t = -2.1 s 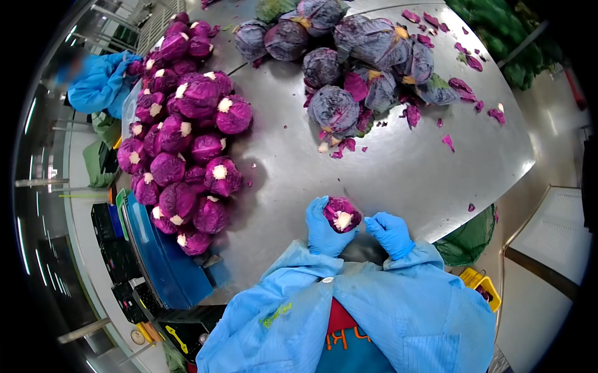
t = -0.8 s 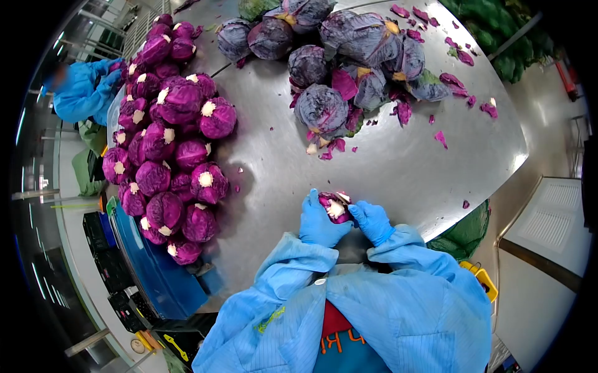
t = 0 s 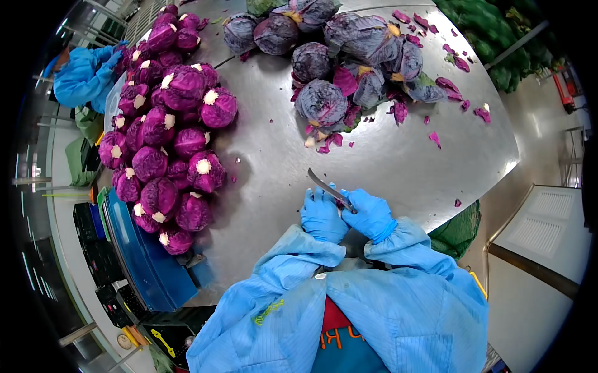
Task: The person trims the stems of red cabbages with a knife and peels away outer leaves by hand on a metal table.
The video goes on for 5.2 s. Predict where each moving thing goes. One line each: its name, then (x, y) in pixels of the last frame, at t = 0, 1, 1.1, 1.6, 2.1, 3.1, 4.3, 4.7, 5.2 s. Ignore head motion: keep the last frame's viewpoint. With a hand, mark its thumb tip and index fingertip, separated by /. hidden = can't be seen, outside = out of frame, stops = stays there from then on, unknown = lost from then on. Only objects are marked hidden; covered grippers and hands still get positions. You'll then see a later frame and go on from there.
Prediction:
red cabbage: (335, 205) (318, 212) (317, 213) (312, 209) (316, 207) (310, 201) (319, 212) (322, 216) (325, 218)
curved knife: (333, 191) (329, 182) (336, 190) (348, 206) (334, 205) (323, 193) (370, 174) (355, 193) (350, 194)
large purple cabbage leaf: hidden hidden hidden hidden hidden hidden (351, 178) (384, 128) (384, 128)
left hand: (347, 207)/(335, 190) (329, 225)/(299, 195) (328, 224)/(299, 194) (313, 203)/(299, 196) (321, 198)/(302, 190) (290, 189)/(293, 187) (296, 195)/(315, 191) (308, 200)/(321, 195) (324, 213)/(310, 196)
right hand: (338, 212)/(343, 197) (326, 204)/(322, 196) (326, 205)/(322, 195) (332, 216)/(334, 196) (335, 227)/(339, 209) (330, 202)/(330, 191) (365, 174)/(367, 168) (334, 208)/(338, 189) (338, 210)/(339, 200)

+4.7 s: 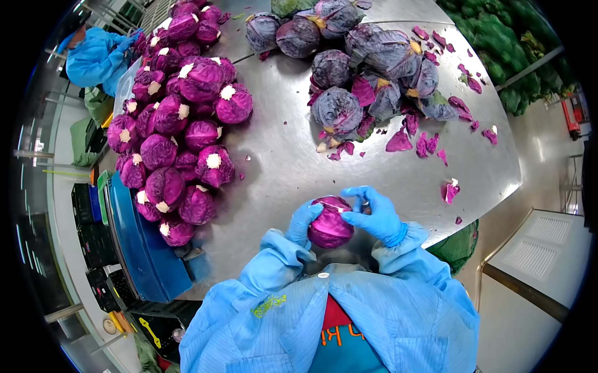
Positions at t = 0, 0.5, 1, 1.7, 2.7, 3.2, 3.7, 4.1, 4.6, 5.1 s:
red cabbage: (330, 222) (333, 224) (328, 221) (307, 237) (323, 222) (333, 218) (337, 218) (338, 226) (339, 229) (342, 224)
curved knife: (364, 202) (359, 203) (349, 190) (389, 170) (357, 195) (385, 200) (362, 206) (373, 192) (364, 224) (356, 199)
small purple cabbage leaf: hidden hidden hidden hidden (349, 210) (378, 148) stops
left hand: (318, 205)/(329, 201) (333, 219)/(320, 201) (334, 222)/(315, 198) (294, 228)/(306, 209) (325, 249)/(311, 195) (337, 243)/(325, 197) (338, 240)/(330, 196) (338, 247)/(335, 202) (340, 246)/(340, 205) (343, 244)/(339, 202)
right hand: (344, 214)/(348, 197) (346, 217)/(347, 207) (343, 215)/(342, 209) (385, 182)/(390, 176) (345, 217)/(344, 212) (366, 207)/(377, 188) (355, 208)/(357, 201) (361, 200)/(359, 187) (354, 228)/(353, 219) (347, 229)/(357, 209)

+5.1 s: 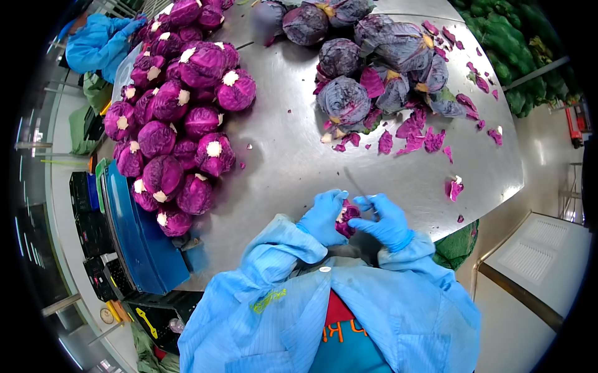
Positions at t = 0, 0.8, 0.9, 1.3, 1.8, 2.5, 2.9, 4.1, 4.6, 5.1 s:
red cabbage: (346, 218) (345, 216) (345, 216) (346, 216) (346, 219) (334, 218) (330, 217) (331, 210) (334, 212) (337, 214)
curved knife: (362, 193) (389, 185) (388, 184) (358, 197) (373, 194) (353, 192) (355, 215) (329, 203) (342, 201) (333, 193)
left hand: (346, 238)/(343, 195) (343, 238)/(346, 191) (343, 239)/(342, 191) (348, 230)/(353, 202) (343, 240)/(349, 194) (335, 239)/(313, 206) (346, 236)/(306, 195) (341, 231)/(319, 194) (347, 232)/(319, 190) (345, 233)/(326, 195)
right hand: (351, 224)/(362, 203) (377, 182)/(378, 174) (375, 184)/(377, 175) (350, 216)/(357, 200) (361, 216)/(362, 212) (349, 208)/(351, 192) (354, 222)/(356, 234) (339, 214)/(351, 217) (336, 216)/(338, 193) (340, 215)/(340, 199)

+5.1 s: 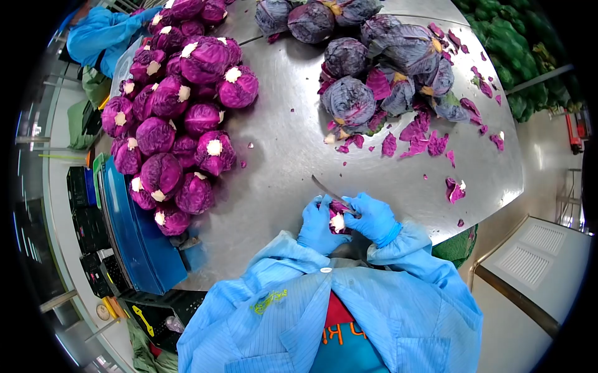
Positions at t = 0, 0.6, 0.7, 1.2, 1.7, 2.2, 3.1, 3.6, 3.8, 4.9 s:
red cabbage: (339, 216) (330, 225) (330, 224) (331, 218) (340, 219) (329, 218) (320, 218) (312, 217) (312, 218) (319, 214)
curved knife: (336, 196) (366, 207) (359, 201) (350, 216) (346, 204) (371, 206) (347, 216) (378, 200) (341, 204) (348, 205)
left hand: (347, 236)/(329, 197) (338, 246)/(313, 200) (336, 247)/(316, 201) (341, 234)/(314, 197) (349, 228)/(340, 203) (338, 234)/(313, 195) (327, 226)/(303, 200) (319, 225)/(294, 197) (319, 230)/(292, 197) (323, 229)/(307, 185)
right hand: (343, 218)/(343, 202) (355, 209)/(357, 200) (344, 212)/(346, 203) (330, 230)/(348, 224) (352, 222)/(361, 222) (355, 210)/(358, 205) (339, 216)/(345, 217) (362, 200)/(371, 181) (328, 209)/(327, 195) (332, 217)/(333, 202)

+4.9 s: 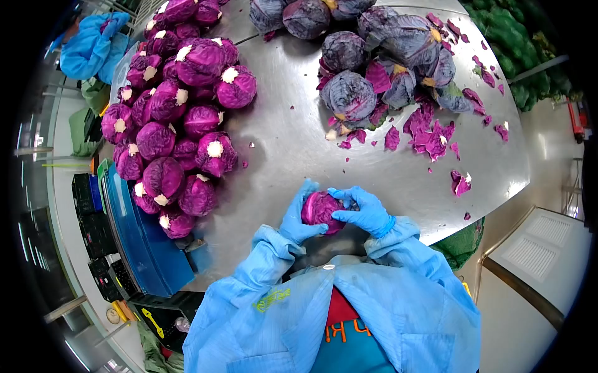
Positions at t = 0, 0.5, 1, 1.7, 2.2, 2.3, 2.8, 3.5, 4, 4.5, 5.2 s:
red cabbage: (322, 213) (320, 201) (327, 203) (327, 206) (331, 211) (329, 210) (328, 208) (331, 211) (330, 210) (308, 225) (313, 209)
curved knife: (351, 202) (351, 196) (354, 192) (334, 185) (354, 185) (360, 184) (367, 199) (356, 183) (367, 173) (338, 212) (414, 177)
left hand: (327, 227)/(309, 183) (329, 212)/(308, 181) (338, 219)/(318, 183) (337, 225)/(319, 185) (338, 230)/(330, 189) (336, 229)/(326, 188) (337, 229)/(322, 188) (342, 232)/(327, 193) (339, 232)/(323, 190) (316, 247)/(295, 204) (287, 204)/(314, 198)
right hand: (335, 215)/(336, 199) (339, 204)/(340, 187) (338, 206)/(338, 185) (341, 202)/(336, 183) (350, 208)/(350, 202) (354, 206)/(354, 200) (352, 201)/(355, 187) (344, 210)/(345, 203) (354, 192)/(355, 179) (326, 219)/(322, 208) (407, 192)/(412, 181)

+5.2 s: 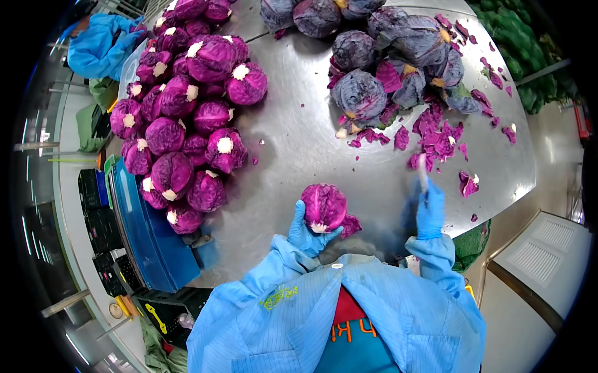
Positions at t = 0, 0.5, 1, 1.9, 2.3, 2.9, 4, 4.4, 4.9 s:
red cabbage: (322, 207) (336, 196) (334, 193) (327, 189) (361, 204) (365, 203) (357, 213) (358, 207) (362, 207)
curved knife: (423, 177) (379, 210) (476, 194) (453, 222) (374, 211) (373, 215) (355, 213) (357, 204) (375, 198)
white cabbage stem slice: hidden hidden hidden hidden hidden hidden (360, 217) (393, 183) (393, 183)
left hand: (297, 201)/(324, 195) (341, 211)/(308, 173) (344, 213)/(324, 173) (296, 183)/(335, 175) (371, 227)/(352, 188) (377, 222)/(351, 184) (365, 231)/(344, 192) (368, 230)/(347, 188) (374, 227)/(349, 186)
right hand: (416, 192)/(421, 180) (366, 214)/(361, 205) (462, 188)/(472, 180) (465, 208)/(469, 200) (380, 225)/(387, 229) (377, 228)/(389, 232) (366, 226)/(374, 230) (368, 215)/(375, 220) (377, 207)/(372, 217)

